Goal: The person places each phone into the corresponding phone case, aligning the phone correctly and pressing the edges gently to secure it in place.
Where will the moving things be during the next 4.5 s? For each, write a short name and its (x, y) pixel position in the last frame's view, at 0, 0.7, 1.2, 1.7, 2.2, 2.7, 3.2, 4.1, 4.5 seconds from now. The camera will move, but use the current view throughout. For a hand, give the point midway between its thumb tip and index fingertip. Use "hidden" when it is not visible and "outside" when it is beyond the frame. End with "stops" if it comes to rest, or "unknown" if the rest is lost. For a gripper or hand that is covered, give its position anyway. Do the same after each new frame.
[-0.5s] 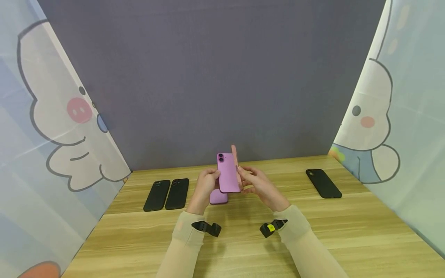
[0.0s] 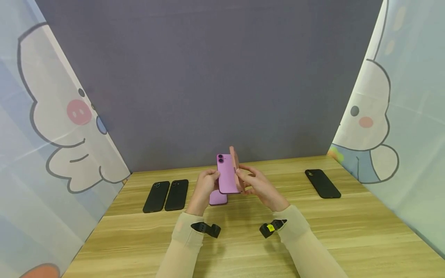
right hand: (238, 170) (237, 171) (239, 172) (240, 173) (238, 178) (237, 181) stops

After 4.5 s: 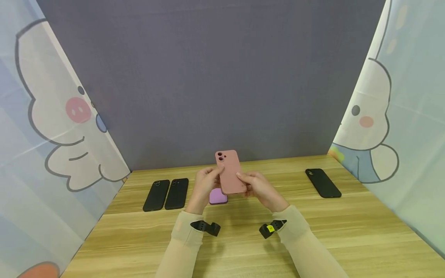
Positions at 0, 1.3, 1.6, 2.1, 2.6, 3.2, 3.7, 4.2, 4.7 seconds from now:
left hand: (223, 171) (223, 173) (221, 171) (217, 170) (209, 165) (206, 163) stops

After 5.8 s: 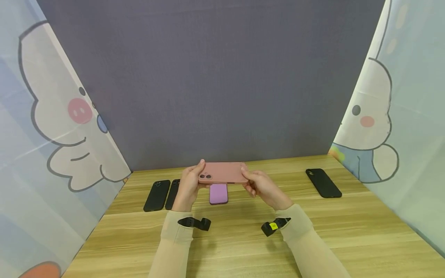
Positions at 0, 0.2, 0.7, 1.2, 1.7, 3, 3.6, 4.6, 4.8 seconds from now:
pink phone case: (224, 173) (225, 171) (229, 168) (230, 168) (228, 168) (232, 169) (228, 169) (230, 173) (231, 175)
left hand: (206, 165) (206, 164) (205, 172) (210, 169) (209, 166) (211, 168) (216, 176) (221, 173) (222, 173)
right hand: (243, 180) (245, 178) (249, 175) (249, 175) (248, 176) (249, 167) (241, 172) (240, 180) (238, 177)

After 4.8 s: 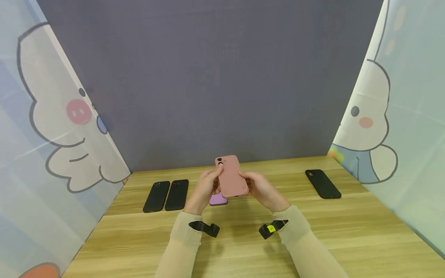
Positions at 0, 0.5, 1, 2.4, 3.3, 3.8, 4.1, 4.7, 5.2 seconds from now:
pink phone case: (231, 176) (231, 175) (229, 175) (205, 187) (198, 188) (199, 190) stops
left hand: (221, 174) (223, 174) (235, 187) (206, 200) (200, 199) (200, 203) stops
right hand: (237, 178) (236, 179) (235, 184) (255, 194) (291, 190) unknown

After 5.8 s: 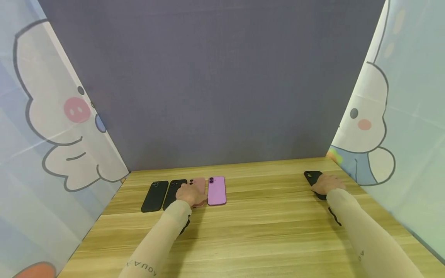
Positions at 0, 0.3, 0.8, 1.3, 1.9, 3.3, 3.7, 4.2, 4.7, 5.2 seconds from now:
black phone case: (320, 185) (320, 185) (321, 185) (320, 185) (320, 185) (320, 184) (320, 185) (320, 185) (312, 184) (299, 183)
left hand: (198, 198) (198, 200) (195, 204) (197, 201) (210, 198) (218, 194) (211, 194) (208, 190) (205, 186) (204, 186)
right hand: (323, 187) (322, 187) (322, 187) (322, 188) (323, 188) (323, 188) (322, 188) (321, 188) (315, 188) (301, 187)

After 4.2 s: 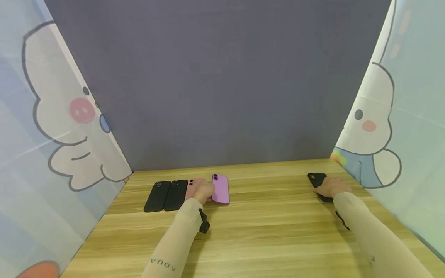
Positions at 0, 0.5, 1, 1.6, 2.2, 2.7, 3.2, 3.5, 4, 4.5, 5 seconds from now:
purple phone: (220, 188) (219, 188) (217, 187) (219, 185) (223, 180) (223, 180) (224, 178) (226, 178) (228, 178) (230, 178) (232, 177)
black phone case: (323, 187) (316, 186) (302, 184) (286, 183) (274, 181) (267, 180) (259, 177) (257, 177) (250, 177) (246, 175) (245, 174)
left hand: (211, 191) (207, 186) (206, 187) (206, 183) (210, 182) (212, 182) (213, 181) (215, 181) (219, 183) stops
right hand: (324, 190) (318, 190) (304, 189) (287, 187) (275, 185) (267, 181) (259, 178) (256, 178) (250, 177) (245, 177) (243, 174)

